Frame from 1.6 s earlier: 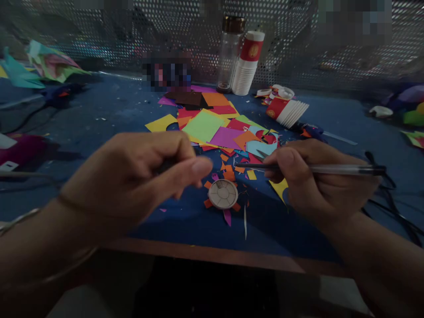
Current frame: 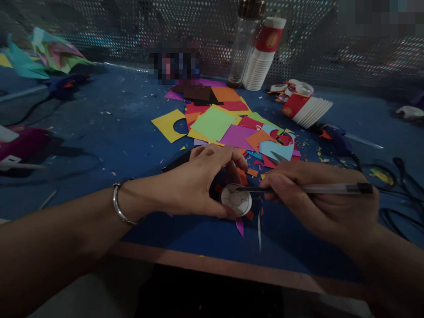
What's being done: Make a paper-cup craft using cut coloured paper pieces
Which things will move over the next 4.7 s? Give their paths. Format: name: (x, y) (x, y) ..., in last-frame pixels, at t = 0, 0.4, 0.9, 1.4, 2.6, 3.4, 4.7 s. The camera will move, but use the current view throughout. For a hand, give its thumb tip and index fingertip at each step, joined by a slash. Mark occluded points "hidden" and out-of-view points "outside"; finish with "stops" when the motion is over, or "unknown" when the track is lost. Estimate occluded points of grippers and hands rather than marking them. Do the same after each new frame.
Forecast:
clear pen with black cap: (305, 189) (301, 187) (300, 190) (304, 197) (303, 197) (306, 201) (306, 200)
left hand: (237, 217)/(243, 172) (238, 219)/(242, 176) (238, 218)/(242, 176) (237, 220)/(241, 176) (237, 222)/(241, 180) (241, 222)/(239, 181) (239, 225)/(224, 193)
right hand: (274, 174)/(272, 197) (272, 173)/(268, 190) (271, 175)/(265, 193) (273, 181)/(269, 201) (272, 180)/(266, 199) (274, 181)/(267, 204) (278, 178)/(269, 198)

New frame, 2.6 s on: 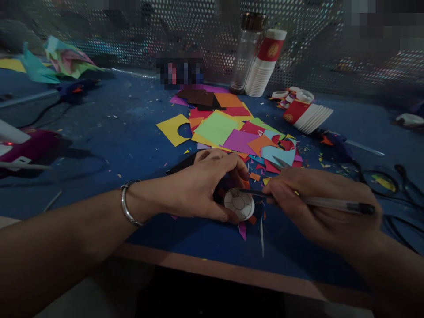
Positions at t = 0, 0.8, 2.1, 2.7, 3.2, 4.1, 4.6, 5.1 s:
clear pen with black cap: (306, 201) (309, 205) (309, 204) (307, 205) (313, 211) (309, 204) (306, 208) (298, 205)
left hand: (241, 225)/(244, 184) (245, 225)/(243, 184) (243, 228)/(228, 197) (241, 226)/(220, 199) (241, 223)/(221, 199) (243, 227)/(220, 199) stops
right hand: (276, 184)/(270, 203) (278, 185)/(271, 207) (282, 182)/(273, 202) (278, 183)/(270, 203) (277, 188)/(271, 210) (277, 184)/(276, 207) (275, 188)/(264, 203) (267, 186)/(260, 203)

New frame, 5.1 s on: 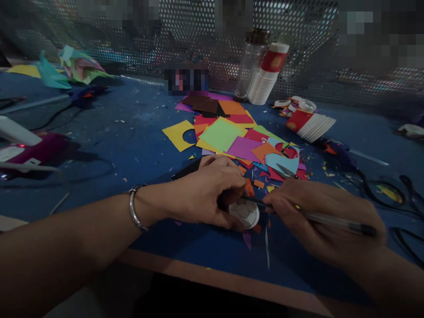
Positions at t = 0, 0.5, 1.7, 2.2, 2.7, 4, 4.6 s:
clear pen with black cap: (307, 216) (311, 221) (311, 219) (320, 224) (323, 224) (312, 228) (317, 235)
right hand: (276, 195)/(268, 212) (281, 199)/(275, 222) (280, 198)/(275, 217) (286, 198)/(279, 224) (286, 199)/(280, 223) (279, 207)/(274, 229) (283, 211)/(280, 236)

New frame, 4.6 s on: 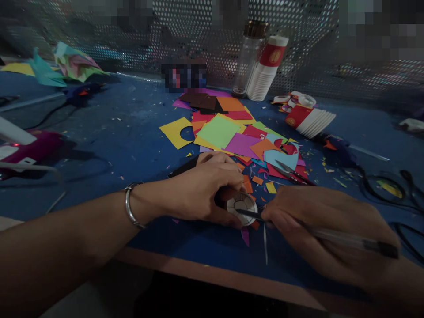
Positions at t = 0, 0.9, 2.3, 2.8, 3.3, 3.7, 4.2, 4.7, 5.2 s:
clear pen with black cap: (314, 232) (329, 233) (316, 219) (312, 223) (315, 230) (321, 233) (328, 232) (330, 227) (327, 220)
right hand: (280, 209)/(277, 234) (291, 205)/(283, 231) (282, 195)/(276, 219) (280, 201)/(272, 221) (281, 208)/(275, 229) (286, 211)/(279, 235) (289, 206)/(283, 233) (293, 200)/(283, 225) (285, 199)/(282, 219)

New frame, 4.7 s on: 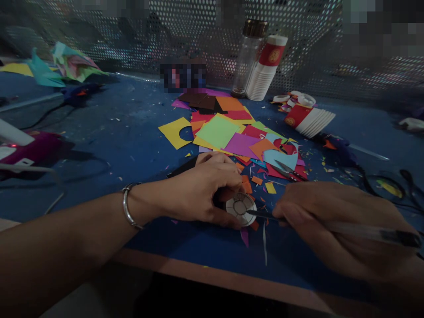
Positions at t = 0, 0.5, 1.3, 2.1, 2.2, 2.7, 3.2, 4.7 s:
clear pen with black cap: (330, 227) (327, 220) (332, 220) (333, 215) (329, 215) (331, 218) (332, 221) (336, 223)
left hand: (244, 228)/(221, 201) (243, 231)/(224, 201) (249, 234)/(226, 201) (248, 236)/(230, 204) stops
right hand: (293, 200)/(283, 224) (285, 199)/(282, 219) (287, 198)/(287, 219) (288, 195)/(289, 220) (285, 197)/(287, 220) (288, 197)/(288, 220) (289, 197)/(292, 224) (290, 200)/(294, 227)

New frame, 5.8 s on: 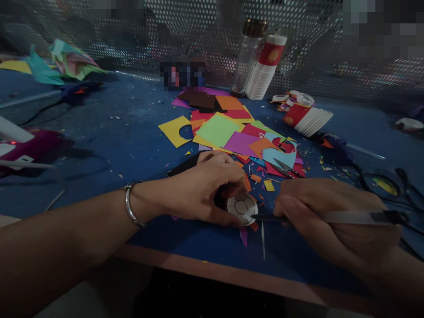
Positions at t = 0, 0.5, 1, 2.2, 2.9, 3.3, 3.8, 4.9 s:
right hand: (283, 196)/(288, 224) (284, 196)/(281, 220) (284, 196)/(281, 221) (285, 198)/(293, 227) (279, 201)/(281, 223) (281, 199)/(281, 221) (280, 199)/(281, 223) (288, 192)/(281, 218)

